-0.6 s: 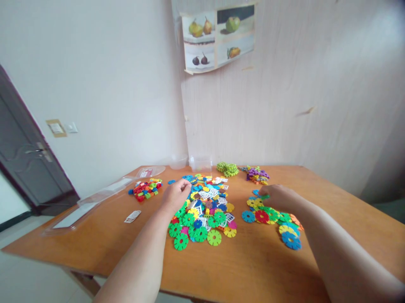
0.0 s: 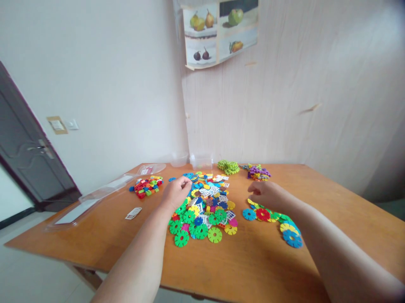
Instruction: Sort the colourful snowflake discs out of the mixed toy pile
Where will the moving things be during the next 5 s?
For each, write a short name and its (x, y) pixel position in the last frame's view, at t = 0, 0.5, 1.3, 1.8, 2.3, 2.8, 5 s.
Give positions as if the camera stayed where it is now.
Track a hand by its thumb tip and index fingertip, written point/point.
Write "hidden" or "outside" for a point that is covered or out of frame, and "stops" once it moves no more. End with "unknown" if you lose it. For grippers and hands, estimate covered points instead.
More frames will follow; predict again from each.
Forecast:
small white patterned card: (230, 215) (230, 215) (230, 215) (221, 211) (220, 212) (213, 200) (135, 212)
left hand: (191, 183)/(191, 185) (192, 183)/(192, 185) (195, 186)/(195, 189) (198, 191)/(199, 194) (199, 191)/(200, 195) (211, 199)/(212, 198) (132, 208)/(132, 206)
right hand: (253, 199)/(249, 194) (228, 231)/(227, 220) (230, 203)/(225, 200) (225, 216)/(223, 212) (223, 214)/(224, 212) (218, 203)/(219, 200) (223, 198)/(220, 195)

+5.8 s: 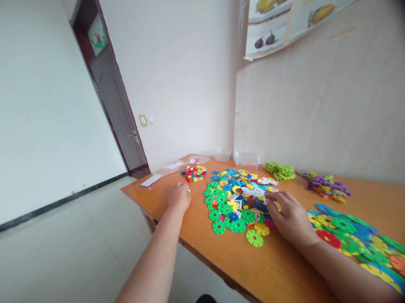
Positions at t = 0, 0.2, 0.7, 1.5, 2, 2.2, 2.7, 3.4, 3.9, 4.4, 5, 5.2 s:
small white patterned card: hidden hidden hidden hidden hidden hidden (234, 201) (235, 202) (227, 192) (204, 183) (185, 192) (185, 192)
left hand: (187, 191)/(188, 192) (185, 191)/(186, 192) (184, 190)/(182, 187) (185, 187)/(182, 184) (190, 186)/(192, 182) (195, 187)/(197, 182) (229, 189)/(229, 183) (229, 197)/(230, 198) (224, 189)/(226, 191) (200, 181)/(201, 181) (182, 190)/(182, 192) (179, 191)/(181, 190)
right hand: (269, 201)/(266, 198) (269, 201)/(266, 198) (270, 200)/(266, 197) (269, 197)/(265, 199) (284, 189)/(277, 192) (300, 188)/(289, 189) (264, 202)/(265, 209) (260, 206)/(262, 215) (260, 207)/(262, 215) (260, 206)/(265, 216) stops

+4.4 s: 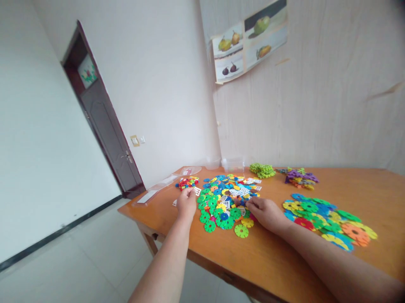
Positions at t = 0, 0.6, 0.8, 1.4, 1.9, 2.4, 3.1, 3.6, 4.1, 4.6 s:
small white patterned card: (197, 191) (181, 203) (180, 203) (179, 202) (178, 202) (178, 201) (177, 202) (177, 202) (177, 202) hidden
small white patterned card: hidden hidden hidden hidden hidden hidden (222, 207) (226, 203) (218, 193) (186, 192)
left hand: (193, 190)/(194, 190) (178, 202)/(178, 204) (175, 203)/(177, 202) (177, 204)/(178, 202) (177, 205)/(180, 201) (177, 204)/(177, 201) (216, 200)/(217, 199) (222, 198)/(222, 197) (216, 191)/(218, 194) (184, 192)/(186, 194)

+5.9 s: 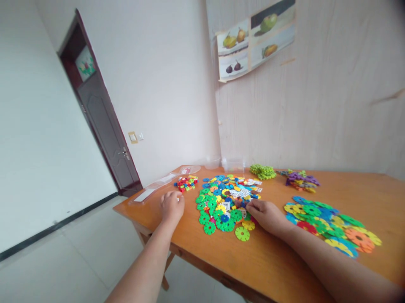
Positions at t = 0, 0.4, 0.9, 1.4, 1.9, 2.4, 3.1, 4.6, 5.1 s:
yellow snowflake disc: hidden hidden hidden (222, 197) (247, 202) (267, 188) (322, 201) hidden hidden
left hand: (181, 198)/(182, 196) (221, 207)/(215, 206) (218, 206)/(215, 204) (219, 194)/(219, 196) (243, 197)/(240, 193) (206, 209)/(208, 207) (208, 207)/(208, 204) stops
right hand: (248, 208)/(253, 215) (248, 207)/(252, 215) (248, 207)/(250, 214) (248, 204)/(247, 208) (246, 207)/(244, 195) (262, 191)/(262, 183) (316, 201)/(322, 205) unknown

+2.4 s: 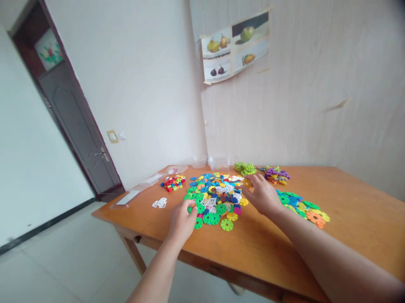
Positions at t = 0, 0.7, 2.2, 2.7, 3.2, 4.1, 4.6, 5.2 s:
yellow snowflake disc: (247, 183) (291, 191) hidden hidden hidden hidden hidden hidden
green snowflake disc: (221, 210) (221, 210) hidden (222, 206) (252, 194) (291, 200) hidden hidden
right hand: (244, 186)/(244, 179) (286, 192)/(291, 194) unknown

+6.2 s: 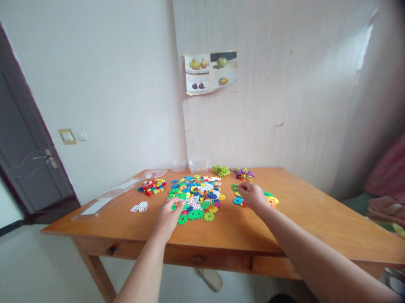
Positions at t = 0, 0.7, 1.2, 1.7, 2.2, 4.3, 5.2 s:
green snowflake disc: (235, 188) (250, 192) hidden hidden hidden hidden hidden
lime green snowflake disc: (209, 216) (209, 216) (209, 216) (210, 215) (227, 201) (251, 197) (251, 197)
right hand: (240, 190)/(238, 191) (255, 190)/(254, 192) (214, 215)/(219, 216) (211, 219)/(216, 214) (232, 200)/(231, 199) unknown

